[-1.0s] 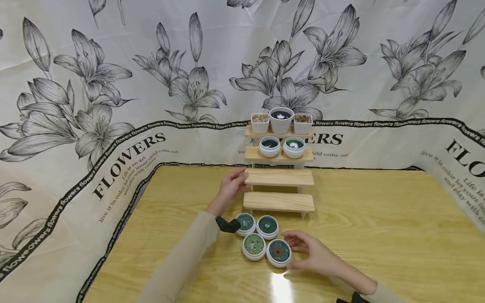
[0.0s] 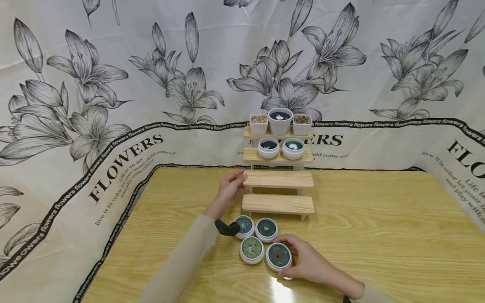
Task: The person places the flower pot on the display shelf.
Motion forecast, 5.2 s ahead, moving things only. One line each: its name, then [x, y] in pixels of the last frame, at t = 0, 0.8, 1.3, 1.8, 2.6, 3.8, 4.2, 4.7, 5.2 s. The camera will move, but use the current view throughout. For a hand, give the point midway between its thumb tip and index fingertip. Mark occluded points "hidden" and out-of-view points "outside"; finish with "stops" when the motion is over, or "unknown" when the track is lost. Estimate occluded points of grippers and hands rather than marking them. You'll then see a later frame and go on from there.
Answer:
round white pot with teal and orange top: [279, 256] [285, 214] [276, 191] [272, 177] [269, 173] stops
right hand: [281, 256] [288, 214] [282, 190] [277, 177] [276, 173] [279, 185] [278, 206] [281, 223] [281, 232]

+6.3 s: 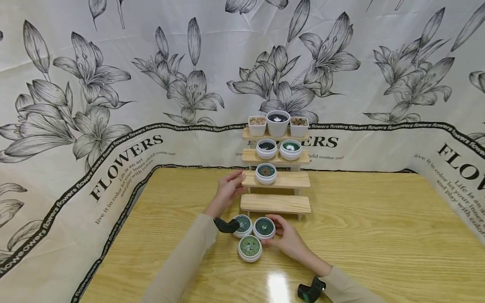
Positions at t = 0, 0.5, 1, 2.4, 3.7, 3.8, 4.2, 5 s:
round white pot with dark green top: [264, 228] [267, 231] [276, 236] [299, 194] [293, 176] stops
right hand: [271, 227] [274, 230] [283, 236] [307, 194] [301, 176] stops

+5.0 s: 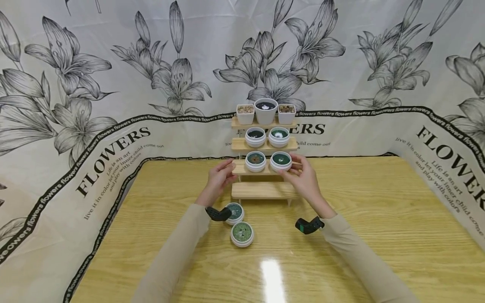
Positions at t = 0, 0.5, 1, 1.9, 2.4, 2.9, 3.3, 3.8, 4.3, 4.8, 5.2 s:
round white pot with light green top: [242, 233] [242, 233] [242, 233] [242, 233] [242, 233] [242, 233] [243, 234] [246, 237] [257, 230] [265, 213] [266, 191]
right hand: [291, 162] [292, 161] [287, 174] [264, 215] [251, 227] [248, 230] [249, 233] [251, 237] [261, 230] [270, 212] [271, 192]

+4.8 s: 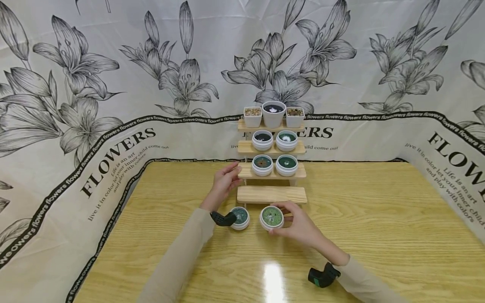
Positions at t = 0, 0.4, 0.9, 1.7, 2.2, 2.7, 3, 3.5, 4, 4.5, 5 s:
round white pot with light green top: [271, 218] [272, 195] [267, 191] [262, 189] stops
right hand: [277, 217] [278, 196] [273, 191] [271, 188] [278, 192] [273, 211] [268, 216] [260, 217] [250, 218] [244, 216] [245, 217]

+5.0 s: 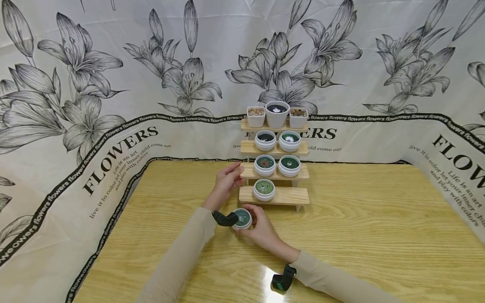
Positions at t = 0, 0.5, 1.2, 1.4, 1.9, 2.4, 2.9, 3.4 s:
round white pot with teal top: [241, 219] [245, 224] [266, 227] [276, 220] [291, 210] [293, 195] [290, 192] [289, 191]
right hand: [247, 217] [250, 224] [271, 226] [280, 220] [296, 208] [298, 194] stops

